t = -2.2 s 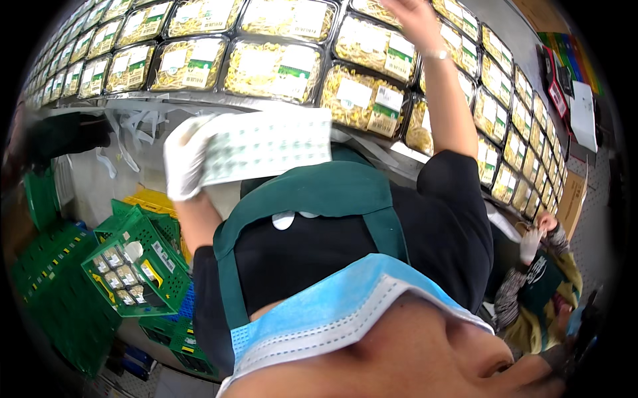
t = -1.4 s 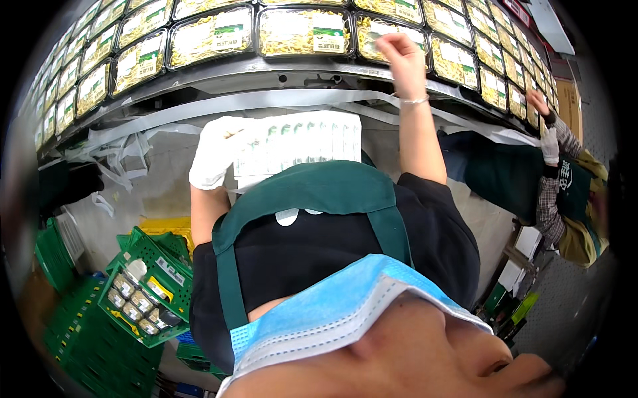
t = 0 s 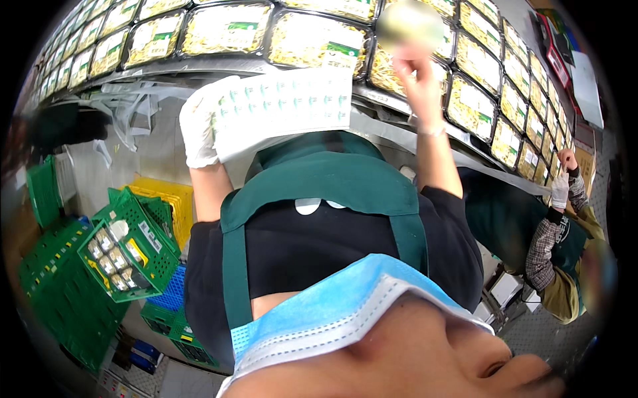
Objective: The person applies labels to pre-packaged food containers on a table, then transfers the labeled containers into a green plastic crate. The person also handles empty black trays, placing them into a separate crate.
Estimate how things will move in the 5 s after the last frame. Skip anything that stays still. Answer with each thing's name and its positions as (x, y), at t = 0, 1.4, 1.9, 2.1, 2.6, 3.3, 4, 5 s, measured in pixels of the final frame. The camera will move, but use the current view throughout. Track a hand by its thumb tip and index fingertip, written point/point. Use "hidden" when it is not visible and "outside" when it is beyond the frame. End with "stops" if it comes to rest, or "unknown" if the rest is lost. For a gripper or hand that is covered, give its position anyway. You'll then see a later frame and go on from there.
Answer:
white sheet of green sticker labels: (283, 106) (305, 93) (298, 86) (293, 89) (280, 106) (274, 110) (276, 109) (354, 132)
left hand: (219, 94)/(227, 84) (252, 69)/(260, 60) (240, 75)/(246, 68) (235, 80)/(244, 74) (217, 111)/(220, 104) (217, 113)/(220, 108) (223, 120)/(225, 113) (304, 121)/(306, 98)
right hand: (390, 64)/(395, 49) (350, 74)/(345, 67) outside outside outside (478, 3)/(485, 2) (482, 26)/(484, 19) (443, 58)/(441, 41)

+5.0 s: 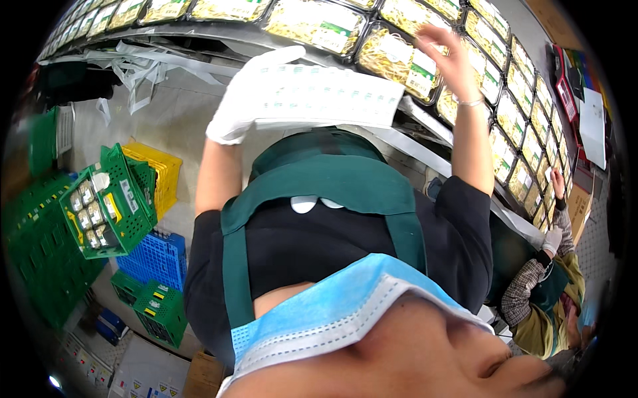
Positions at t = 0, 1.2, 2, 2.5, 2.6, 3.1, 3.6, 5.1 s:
white sheet of green sticker labels: (324, 98) (403, 121) (359, 117) (349, 118) (348, 120) (380, 118) (440, 139) (454, 200)
left hand: (274, 80)/(282, 63) (370, 83)/(370, 79) (316, 95)/(313, 92) (303, 95)/(304, 92) (305, 96)/(305, 93) (347, 85)/(346, 84) (458, 122)/(460, 116) (443, 182)/(444, 175)
right hand: (426, 40)/(427, 26) (455, 91)/(459, 81) (491, 74)/(510, 71) (455, 98)/(478, 83) (460, 100)/(487, 91) (494, 147)/(507, 143) (511, 122)/(514, 123) (456, 185)/(460, 179)

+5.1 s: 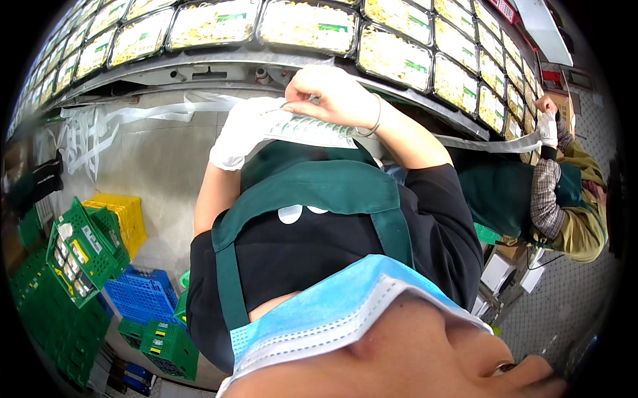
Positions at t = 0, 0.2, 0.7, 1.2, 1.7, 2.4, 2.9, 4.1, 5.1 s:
white sheet of green sticker labels: (311, 130) (335, 98) (314, 84) (306, 91) (290, 104) (283, 170) (287, 207) (389, 114) (382, 107)
left hand: (285, 114)/(290, 107) (307, 91)/(310, 86) (267, 75)/(269, 72) (262, 95)/(258, 89) (236, 120)/(231, 113) (241, 198)/(227, 182) (222, 231)/(223, 226) (340, 99)/(333, 87) (349, 88)/(346, 83)
right hand: (293, 108)/(297, 98) (331, 68)/(332, 64) outside outside outside (327, 127)/(307, 101) (321, 156)/(325, 161) (429, 96)/(432, 75) (460, 82)/(475, 62)

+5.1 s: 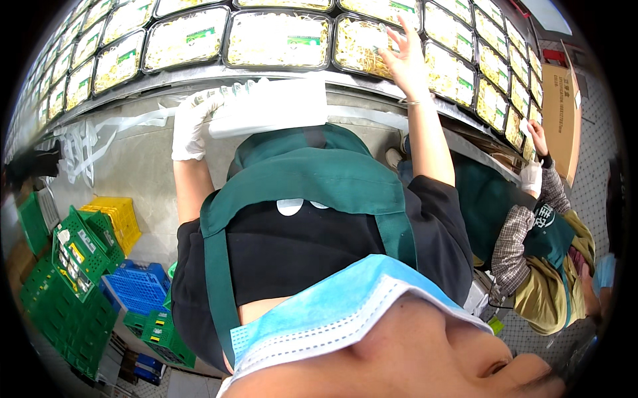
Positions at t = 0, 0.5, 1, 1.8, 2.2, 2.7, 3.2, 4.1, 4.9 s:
white sheet of green sticker labels: (269, 105) (261, 105) (251, 109) (221, 128) (220, 138) (268, 103) (293, 131) (345, 120) (334, 101)
left hand: (219, 98)/(221, 91) (212, 102)/(213, 95) (200, 116)/(201, 108) (173, 153)/(171, 148) (168, 176)/(166, 168) (203, 132)/(202, 120) (267, 116)/(269, 111) (294, 111)/(290, 104) (282, 99)/(278, 94)
right hand: (381, 48)/(400, 17) (396, 31)/(423, 12) (368, 4)/outside outside outside outside (301, 109)/(286, 95) (450, 76)/(462, 54) (446, 25)/(455, 17)

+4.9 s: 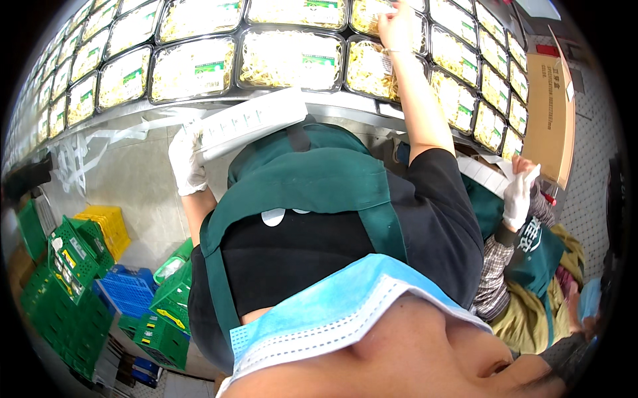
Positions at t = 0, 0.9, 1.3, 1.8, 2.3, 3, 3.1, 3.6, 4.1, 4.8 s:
white sheet of green sticker labels: (251, 120) (227, 128) (231, 134) (265, 134) (324, 156) (352, 167) (368, 159) (407, 142) (397, 132) (369, 121)
left hand: (195, 128)/(196, 122) (170, 149)/(173, 146) (172, 159)/(176, 159) (201, 158)/(201, 156) (296, 135)/(294, 119) (315, 164)/(315, 154) (334, 153)/(334, 141) (387, 127)/(387, 121) (377, 121)/(379, 117) (320, 112)/(316, 102)
right hand: (386, 14)/(398, 3) outside outside outside (299, 127)/(295, 117) (440, 93)/(446, 98) (443, 96)/(455, 99) (408, 123)/(411, 109) (453, 63)/(450, 61) (470, 67)/(475, 58)

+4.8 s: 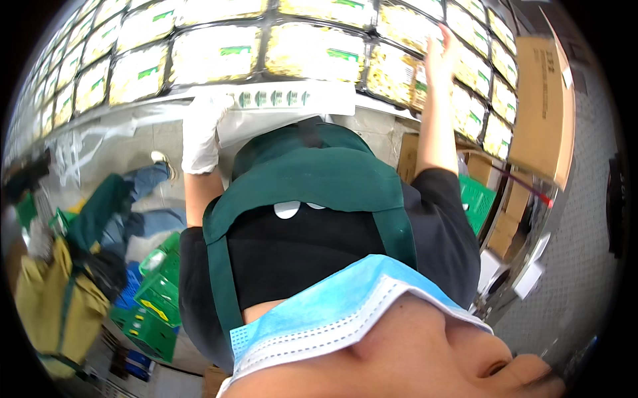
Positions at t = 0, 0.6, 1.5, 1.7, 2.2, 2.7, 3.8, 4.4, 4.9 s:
white sheet of green sticker labels: (287, 104) (266, 129) (313, 89) (315, 86) (306, 87) (298, 93) (274, 106) (266, 115) (264, 125)
left hand: (229, 100)/(228, 91) (216, 123)/(209, 110) (252, 82)/(250, 74) (254, 80)/(253, 71) (250, 80)/(252, 75) (242, 93)/(244, 91) (219, 122)/(220, 117) (215, 133)/(214, 128) (215, 143)/(212, 138)
right hand: (426, 39)/(433, 29) (326, 98)/(326, 100) (363, 57)/(350, 52) (364, 56)/(357, 51) outside outside outside outside outside

